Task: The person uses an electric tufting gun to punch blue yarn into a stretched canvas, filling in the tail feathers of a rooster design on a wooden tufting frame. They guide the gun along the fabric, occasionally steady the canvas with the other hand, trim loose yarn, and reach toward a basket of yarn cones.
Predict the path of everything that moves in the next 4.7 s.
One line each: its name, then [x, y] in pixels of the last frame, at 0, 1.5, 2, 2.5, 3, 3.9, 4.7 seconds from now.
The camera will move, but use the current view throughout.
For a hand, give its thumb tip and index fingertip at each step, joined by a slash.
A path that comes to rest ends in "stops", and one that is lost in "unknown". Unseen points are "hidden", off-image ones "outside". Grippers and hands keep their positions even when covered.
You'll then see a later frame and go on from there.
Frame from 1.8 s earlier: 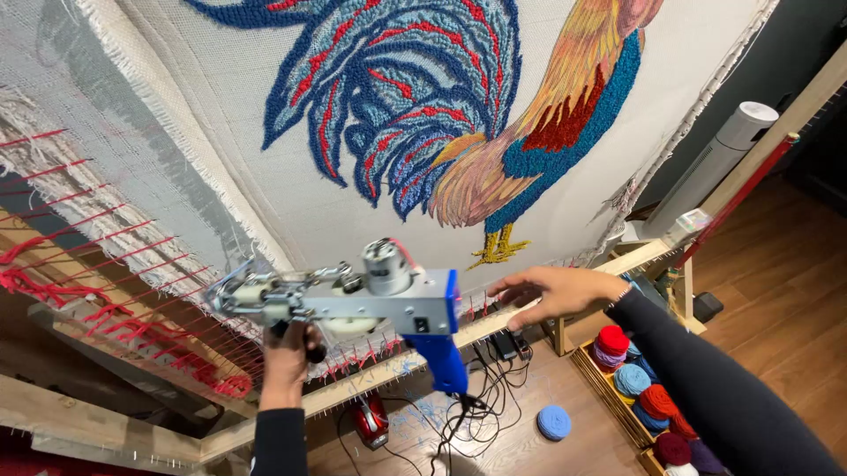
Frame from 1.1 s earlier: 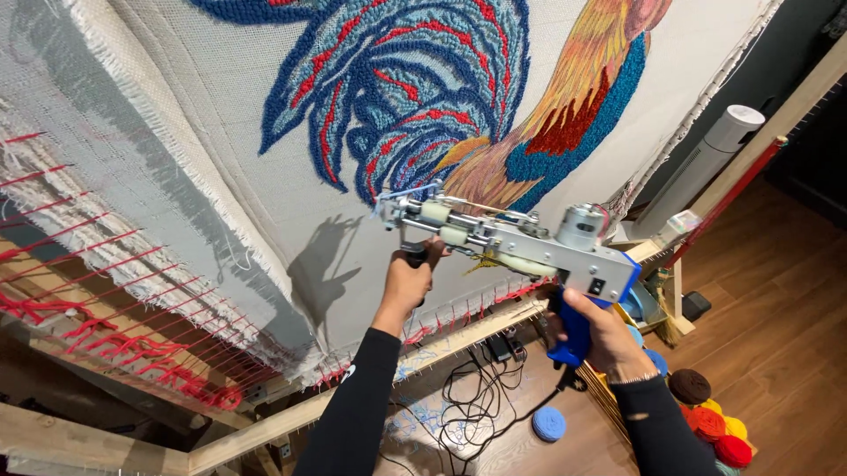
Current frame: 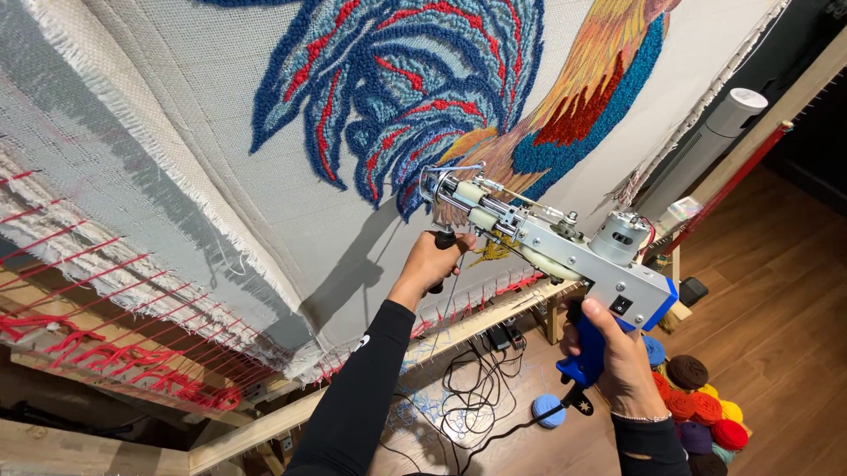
silver tufting gun with blue handle: [562, 254] [516, 252] [550, 259] [562, 265] [556, 259] [520, 252] [519, 247]
left hand: [473, 237]/[472, 247] [452, 205]/[444, 223] [465, 229]/[463, 227] [486, 241]/[476, 247] [479, 241]/[470, 238] [450, 221]/[446, 217] [449, 214]/[445, 211]
right hand: [589, 303]/[575, 300] [520, 302]/[519, 311] [567, 318]/[563, 320] [587, 326]/[573, 317] [578, 321]/[561, 315] [531, 305]/[515, 309] [531, 300]/[513, 309]

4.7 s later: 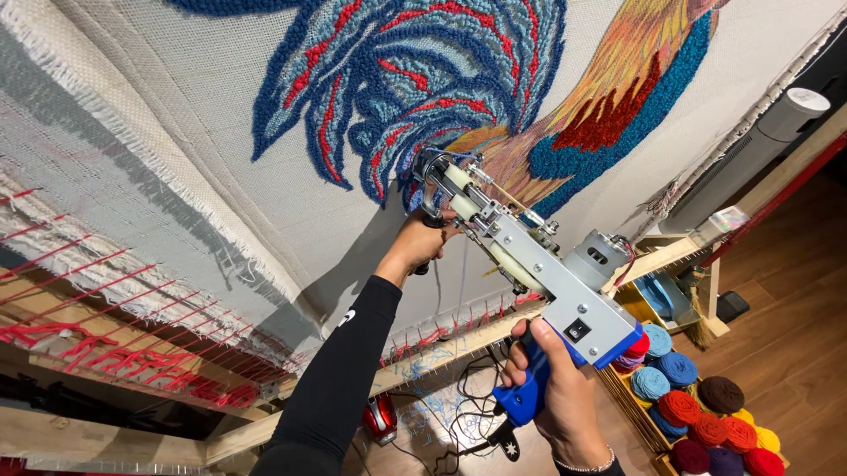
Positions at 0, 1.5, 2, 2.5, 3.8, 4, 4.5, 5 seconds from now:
silver tufting gun with blue handle: [532, 264] [547, 268] [595, 291] [605, 285] [573, 283] [573, 282] [569, 278] [531, 266]
left hand: [463, 224]/[460, 220] [473, 229]/[472, 220] [498, 250]/[497, 250] [425, 179]/[435, 177] [489, 254]/[481, 256] [489, 256]/[480, 261] [488, 254]/[477, 256] [457, 229]/[450, 223]
right hand: [539, 324]/[519, 331] [550, 332]/[533, 326] [608, 368]/[600, 362] [624, 367]/[610, 353] [593, 356]/[562, 345] [592, 356]/[560, 344] [588, 350]/[555, 340] [534, 324]/[513, 329]

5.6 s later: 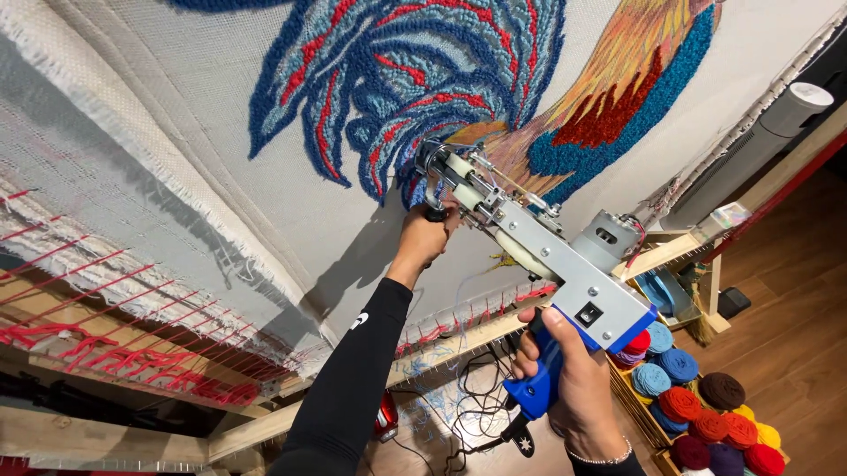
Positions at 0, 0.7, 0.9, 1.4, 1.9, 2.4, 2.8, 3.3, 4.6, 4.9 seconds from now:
silver tufting gun with blue handle: [543, 255] [548, 254] [549, 253] [552, 253] [549, 244] [587, 263] [602, 285] [590, 286] [552, 254] [557, 252]
left hand: [460, 213]/[456, 211] [463, 208]/[453, 222] [455, 217]/[461, 208] [471, 205]/[455, 225] [460, 205]/[454, 213] [490, 224]/[491, 221] [500, 242]/[500, 239] [492, 251]/[489, 246] [465, 217]/[465, 209] [472, 218]/[469, 204]
right hand: [550, 313]/[526, 317] [558, 314]/[529, 317] [553, 314]/[535, 320] [557, 313]/[538, 317] [559, 306]/[538, 313] [612, 338]/[577, 328] [622, 365]/[586, 348] [608, 359]/[575, 348] [561, 312]/[535, 318] [567, 311]/[538, 314]

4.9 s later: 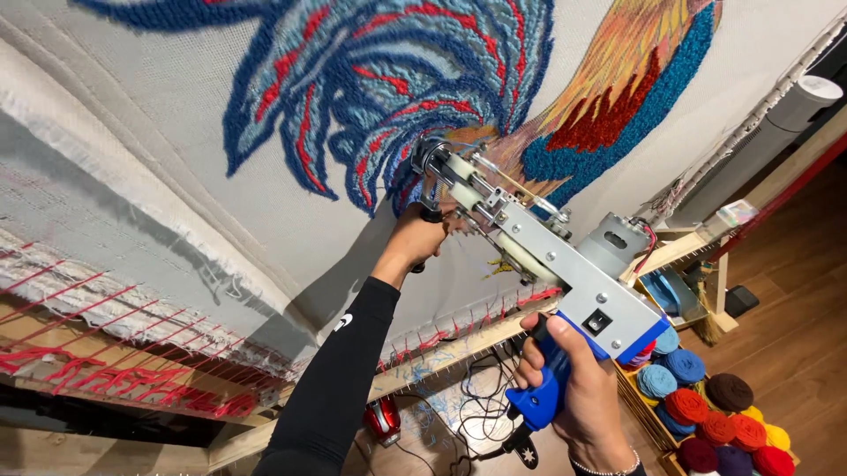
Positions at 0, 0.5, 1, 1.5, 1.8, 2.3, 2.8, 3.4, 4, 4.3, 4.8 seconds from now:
silver tufting gun with blue handle: [548, 258] [534, 260] [560, 263] [603, 288] [592, 286] [566, 291] [565, 293] [572, 302] [560, 290] [559, 287] [509, 278]
left hand: [461, 223]/[459, 209] [462, 211]/[450, 224] [474, 223]/[473, 207] [498, 229]/[495, 238] [492, 246]/[496, 234] [473, 256]/[476, 249] [471, 259]/[472, 254] [475, 264]/[479, 259] [466, 253]/[469, 247] [465, 249]/[467, 245] [447, 233]/[444, 240]
right hand: [557, 322]/[529, 324] [539, 330]/[528, 328] [571, 335]/[544, 322] [624, 370]/[584, 353] [613, 370]/[577, 353] [588, 369]/[553, 355] [586, 370]/[551, 358] [595, 379]/[558, 366] [584, 362]/[545, 352] [583, 355]/[544, 347] [511, 342]/[504, 325]

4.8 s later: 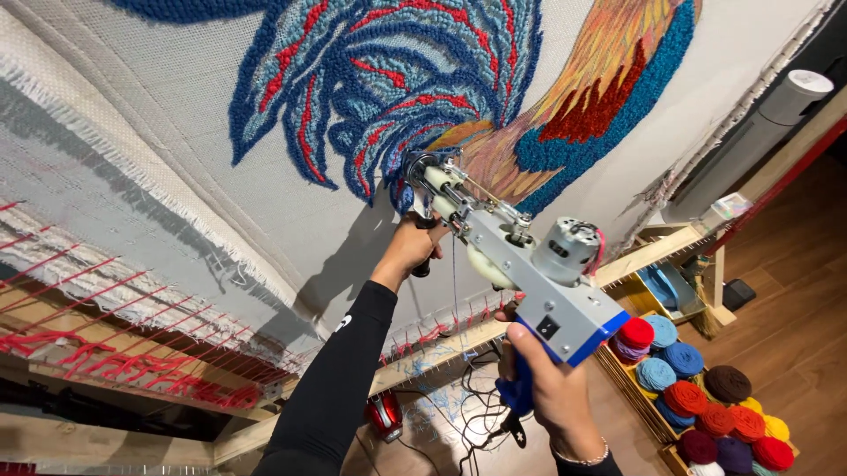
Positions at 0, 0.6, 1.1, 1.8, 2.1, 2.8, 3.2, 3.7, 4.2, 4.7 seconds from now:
silver tufting gun with blue handle: [513, 268] [526, 255] [532, 248] [529, 252] [529, 254] [531, 256] [540, 248] [543, 246] [607, 271] [584, 278]
left hand: [452, 225]/[450, 232] [444, 220]/[443, 222] [443, 213]/[438, 223] [448, 214]/[453, 219] [454, 206]/[450, 222] [457, 205]/[445, 228] [457, 204]/[463, 208] [457, 211]/[464, 195] [503, 223]/[504, 219] [487, 240]/[489, 229]
right hand: [516, 328]/[509, 313] [542, 311]/[511, 314] [550, 306]/[513, 312] [542, 315]/[518, 318] [536, 317]/[521, 320] [538, 319]/[522, 318] [549, 317]/[527, 305] [552, 312]/[530, 306] [628, 350]/[585, 331] [603, 349]/[566, 335]

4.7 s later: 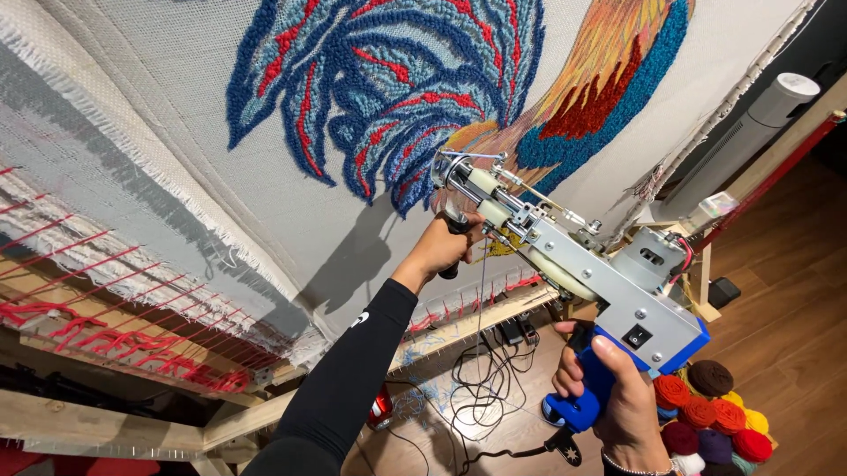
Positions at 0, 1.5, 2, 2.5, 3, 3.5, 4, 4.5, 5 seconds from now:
silver tufting gun with blue handle: [581, 270] [534, 250] [540, 242] [569, 248] [617, 266] [631, 267] [618, 269] [605, 278] [597, 281]
left hand: [484, 231]/[486, 221] [464, 199]/[458, 212] [466, 189]/[460, 202] [489, 211]/[477, 213] [513, 219]/[515, 216] [427, 151]/[441, 146] [420, 168]/[407, 164] [412, 163]/[408, 160] [421, 193]/[416, 192]
right hand: [600, 341]/[563, 326] [536, 308]/[524, 306] [546, 302]/[534, 300] [591, 318]/[577, 319] [642, 342]/[613, 330] [656, 345]/[615, 326] [645, 347]/[604, 327] [626, 353]/[588, 333] [618, 357]/[577, 336]

